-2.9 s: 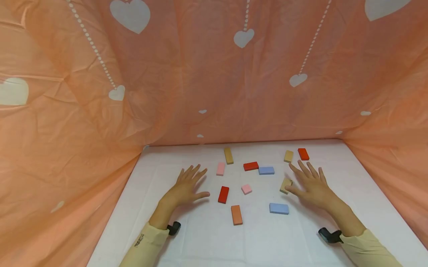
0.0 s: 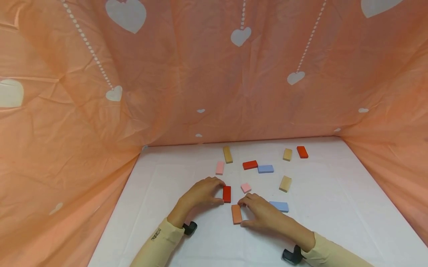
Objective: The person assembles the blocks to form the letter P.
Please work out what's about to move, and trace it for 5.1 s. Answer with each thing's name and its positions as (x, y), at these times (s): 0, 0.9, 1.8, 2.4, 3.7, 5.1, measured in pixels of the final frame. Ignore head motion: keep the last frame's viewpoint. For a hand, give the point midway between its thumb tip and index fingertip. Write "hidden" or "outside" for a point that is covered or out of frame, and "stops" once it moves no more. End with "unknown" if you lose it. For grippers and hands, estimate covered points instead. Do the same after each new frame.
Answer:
red rectangular block: (227, 194) (232, 201) (234, 202) stops
left hand: (220, 195) (226, 201) (228, 203) (228, 204) (228, 204) (233, 212)
right hand: (237, 215) (238, 223) (237, 226) (237, 226) (241, 219) (270, 207)

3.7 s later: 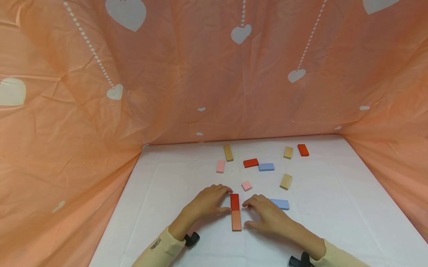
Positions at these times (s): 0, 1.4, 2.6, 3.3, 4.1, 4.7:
light blue rectangular block: (280, 204) (279, 203) (278, 205) (274, 205) (250, 184) (239, 183)
left hand: (229, 202) (233, 210) stops
right hand: (242, 217) (270, 205) (275, 206) (271, 205) (250, 186) (237, 184)

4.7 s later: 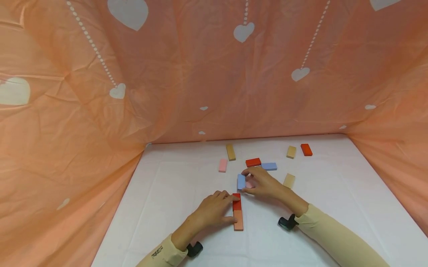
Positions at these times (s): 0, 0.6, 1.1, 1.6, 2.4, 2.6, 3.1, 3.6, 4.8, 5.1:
left hand: (235, 211) (235, 211) (235, 211) (235, 211) (232, 203) (228, 194) (222, 177) (219, 168) (220, 168) (223, 170)
right hand: (240, 183) (236, 185) (235, 186) (235, 186) (238, 188) (239, 193) (237, 200) stops

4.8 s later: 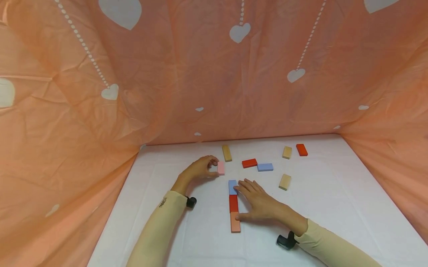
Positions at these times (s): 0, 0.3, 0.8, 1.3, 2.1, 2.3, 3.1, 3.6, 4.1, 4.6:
pink rectangular block: (221, 168) (224, 170) (230, 172) stops
left hand: (216, 170) (220, 172) (225, 174) (226, 175) (226, 175) (227, 174) (222, 156) (223, 154) (223, 155) (224, 158)

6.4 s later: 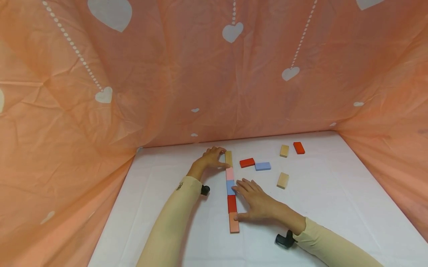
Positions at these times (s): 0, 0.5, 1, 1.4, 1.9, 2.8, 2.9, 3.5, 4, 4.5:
red rectangular block: (247, 162) (247, 162) (247, 162) (247, 162) (247, 162) (247, 162) (247, 161) (242, 157) (240, 154) (239, 153)
left hand: (225, 160) (226, 159) (226, 164) (225, 174) (226, 184) (228, 189) stops

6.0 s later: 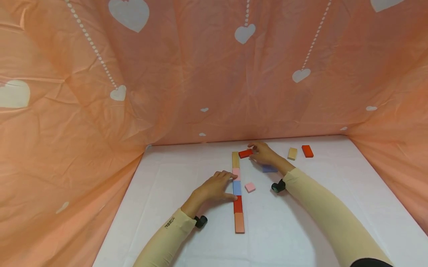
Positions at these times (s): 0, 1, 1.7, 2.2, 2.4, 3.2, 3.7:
light blue rectangular block: (270, 168) (270, 168) (269, 168) (269, 168) (269, 166) (263, 158) (263, 155)
right hand: (247, 153) (266, 166) (269, 169) (269, 169) (268, 167) (262, 159) (262, 155)

